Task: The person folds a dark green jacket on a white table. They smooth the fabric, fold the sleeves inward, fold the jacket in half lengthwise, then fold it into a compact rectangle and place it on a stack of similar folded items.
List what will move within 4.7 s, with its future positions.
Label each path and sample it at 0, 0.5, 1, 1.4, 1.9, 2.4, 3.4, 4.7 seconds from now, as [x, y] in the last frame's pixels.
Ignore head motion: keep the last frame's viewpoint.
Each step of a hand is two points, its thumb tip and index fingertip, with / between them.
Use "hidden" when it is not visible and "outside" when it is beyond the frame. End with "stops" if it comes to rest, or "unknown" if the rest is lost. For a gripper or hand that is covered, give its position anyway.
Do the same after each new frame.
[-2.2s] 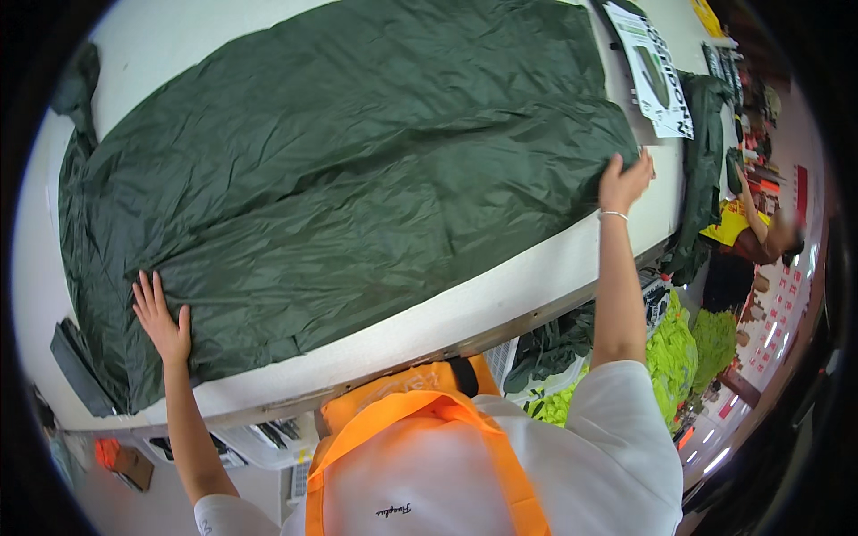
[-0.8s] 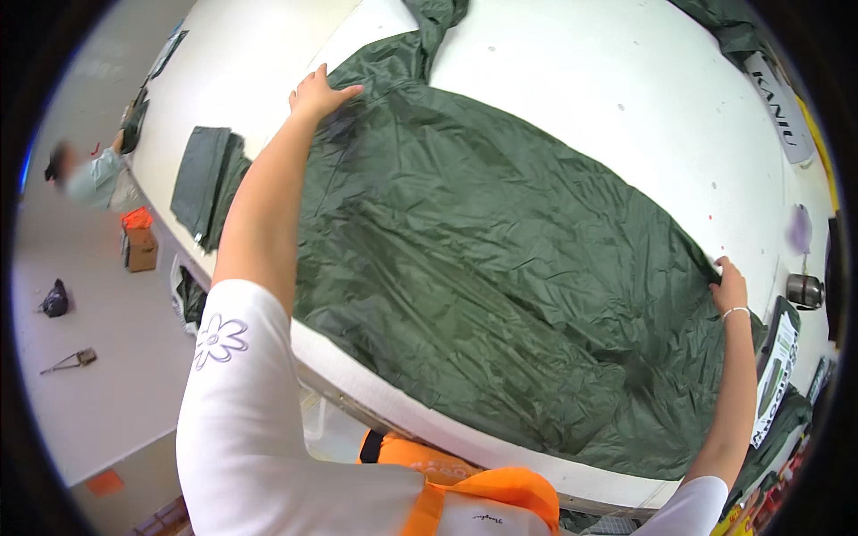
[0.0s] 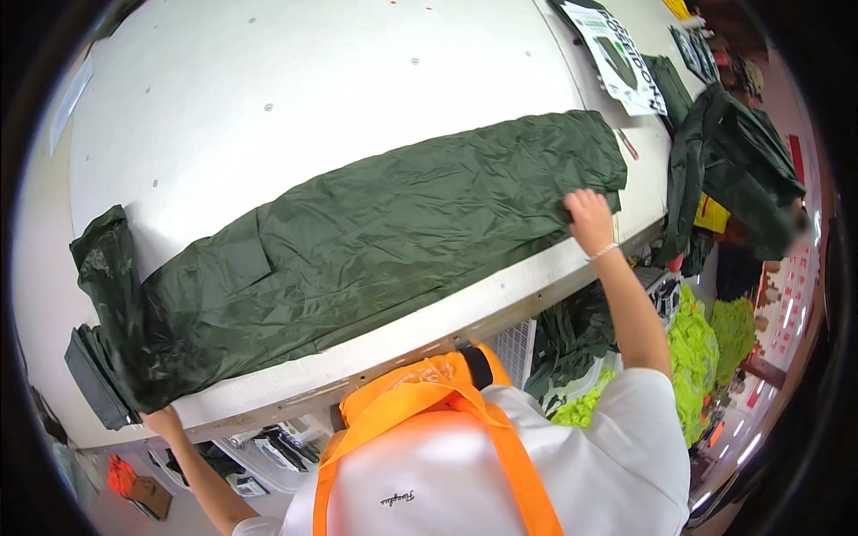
dark green jacket: [369, 248] [381, 264] [315, 295] [288, 306] [218, 354] [296, 308] [330, 315] [242, 383]
left hand: [155, 392]/[139, 385] [191, 399]/[165, 397] [207, 387]/[178, 388] [228, 391]/[197, 396] [229, 397]/[201, 395] [204, 409]/[191, 397] [194, 385]/[186, 374] [148, 366]/[124, 350]
right hand: [576, 214]/[570, 202] [572, 221]/[567, 202] [600, 175]/[606, 175] [375, 63]/[390, 36] [140, 242]/[136, 222] [488, 333]/[489, 325] [517, 299]/[507, 294] [736, 378]/[738, 358]

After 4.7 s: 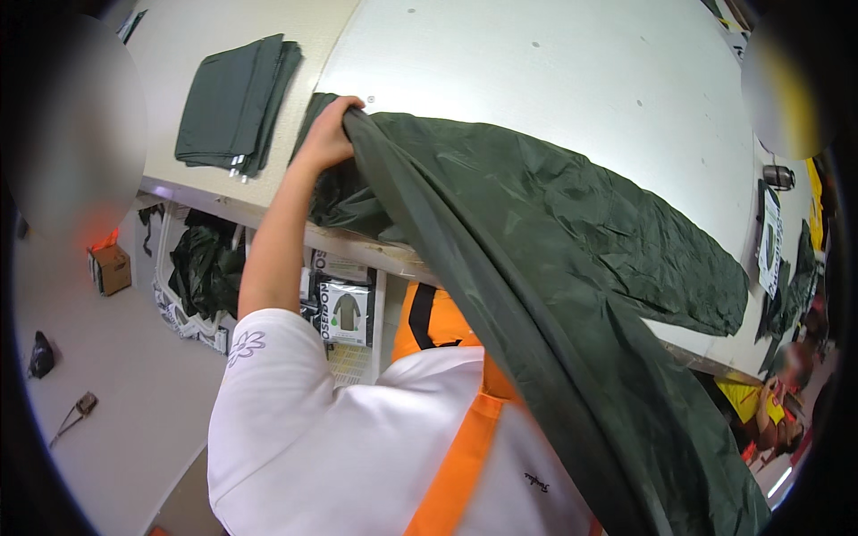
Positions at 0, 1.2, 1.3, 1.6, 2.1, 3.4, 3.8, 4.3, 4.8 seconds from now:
dark green jacket: [530, 234] [554, 223] [548, 221] [535, 211] [569, 211] [611, 210] [612, 212] [471, 164] [498, 149]
left hand: [358, 142]/[355, 105] [479, 203]/[461, 148] [479, 203]/[461, 148] [405, 207]/[401, 147] [371, 147]/[367, 128] [601, 212]/[614, 168] [627, 219]/[619, 180] [561, 184]/[574, 169] [615, 221]/[615, 202]
right hand: [753, 453]/[755, 446] [659, 246]/[669, 219] [640, 254]/[650, 226] [644, 252]/[653, 227] [650, 240]/[667, 220] [709, 284]/[700, 272] [779, 280]/[777, 267] [380, 167]/[374, 129] [647, 148]/[642, 162]

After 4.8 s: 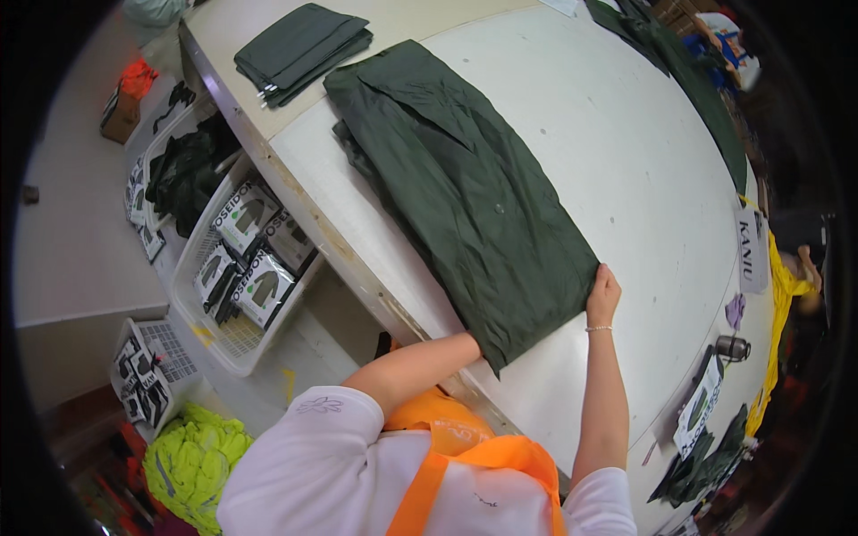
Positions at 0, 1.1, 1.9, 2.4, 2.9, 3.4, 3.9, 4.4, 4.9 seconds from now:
dark green jacket: [469, 201] [481, 194] [458, 151] [419, 119] [442, 166] [452, 158] [459, 104] [481, 191] [480, 204]
left hand: [539, 309]/[548, 298] [439, 132]/[445, 111] [449, 120]/[460, 100] [311, 113]/[309, 115] [376, 151]/[377, 157] [380, 157]/[373, 140] [322, 132]/[376, 177] [394, 193]/[391, 196] [409, 220]/[411, 229]
right hand: [603, 265]/[593, 278] [488, 211]/[505, 213] [402, 159]/[399, 145] [413, 114]/[409, 102] [466, 106]/[486, 113] [479, 101]/[483, 92] [521, 88]/[539, 76] [504, 117]/[513, 135] [507, 144]/[522, 160]

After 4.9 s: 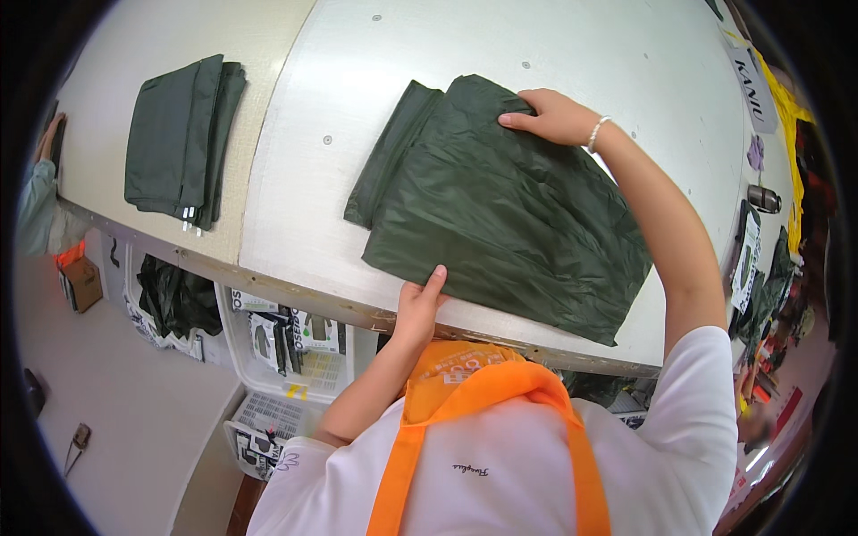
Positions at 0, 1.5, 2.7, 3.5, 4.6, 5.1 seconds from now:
dark green jacket: [503, 208] [529, 237] [532, 219] [545, 262] [552, 280] [544, 256]
left hand: [441, 268]/[441, 259] [470, 229]/[471, 175] [578, 235]/[587, 198] [549, 253]/[568, 239] [532, 265]/[517, 220] [497, 211]/[463, 173]
right hand: [499, 120]/[518, 119] [431, 113]/[441, 76] [613, 280]/[633, 264] [556, 172]/[563, 182] [613, 235]/[623, 217] [618, 174]/[607, 174]

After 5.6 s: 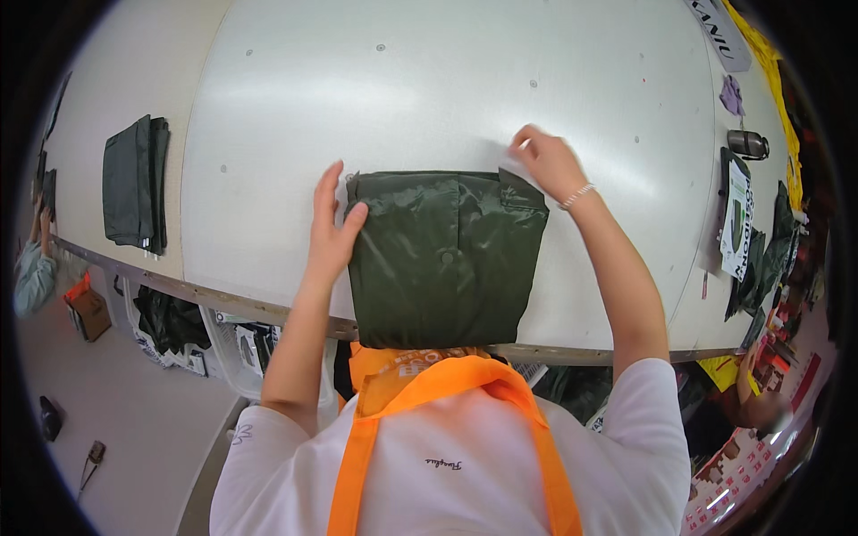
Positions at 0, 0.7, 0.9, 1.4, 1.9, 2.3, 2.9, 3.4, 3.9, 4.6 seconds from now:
dark green jacket: [445, 255] [454, 258] [463, 251] [446, 278] [444, 277] [441, 273] [385, 278] [251, 169] [244, 167] [417, 301]
dark green storage pouch: [129, 181] [129, 181] [129, 181] [129, 181] [129, 181] [129, 181] [129, 181] [129, 181] [129, 184] [282, 194]
left hand: [357, 202]/[346, 172] [417, 168]/[414, 171] [416, 168]/[414, 157] [385, 350]/[407, 329] [444, 281]/[444, 234] [391, 307]/[350, 285] [369, 334]/[332, 306] [314, 215]/[296, 200] [161, 183]/[143, 171] [314, 229]/[312, 217]
right hand: [515, 148]/[522, 154] [536, 203]/[526, 201] [558, 209]/[545, 198] [477, 359]/[484, 350] [449, 267]/[467, 233] [477, 306]/[528, 280] [425, 307]/[487, 251] [246, 237]/[245, 192] [285, 217]/[258, 177] [397, 351]/[423, 311]

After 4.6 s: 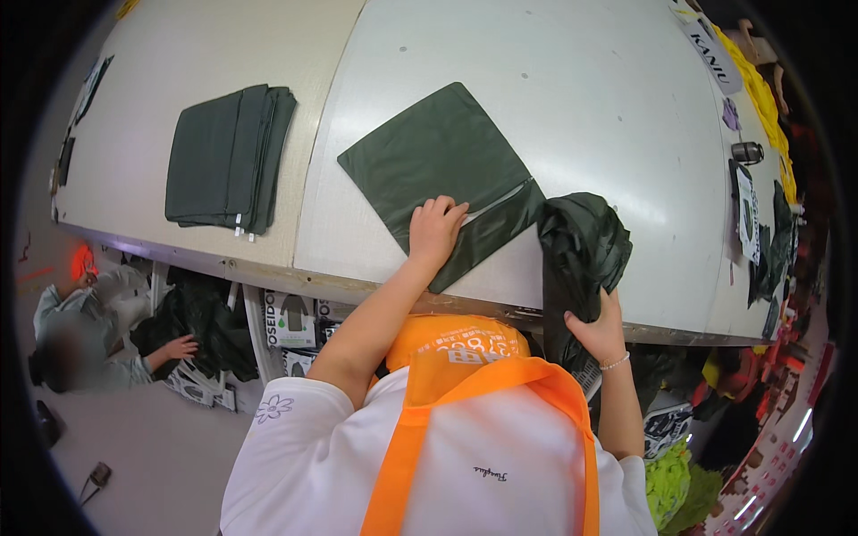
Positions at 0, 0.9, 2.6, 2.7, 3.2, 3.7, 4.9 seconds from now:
dark green jacket: [583, 268] [486, 223] [503, 233] [515, 252] [534, 240] [483, 224] [453, 237]
dark green storage pouch: [440, 181] [474, 127] [528, 136] [531, 149] [552, 152] [498, 149] [473, 154]
left hand: [466, 219]/[465, 207] [420, 221]/[423, 225] [474, 211]/[485, 183] [493, 237]/[507, 204] [470, 239]/[477, 197] [492, 254]/[490, 240] [492, 286]/[493, 292]
right hand: [568, 315]/[586, 277] [503, 253]/[495, 198] [506, 194]/[522, 179] [519, 184]/[526, 168] [556, 166]/[556, 150] [523, 197]/[515, 173] [463, 166]/[464, 146]

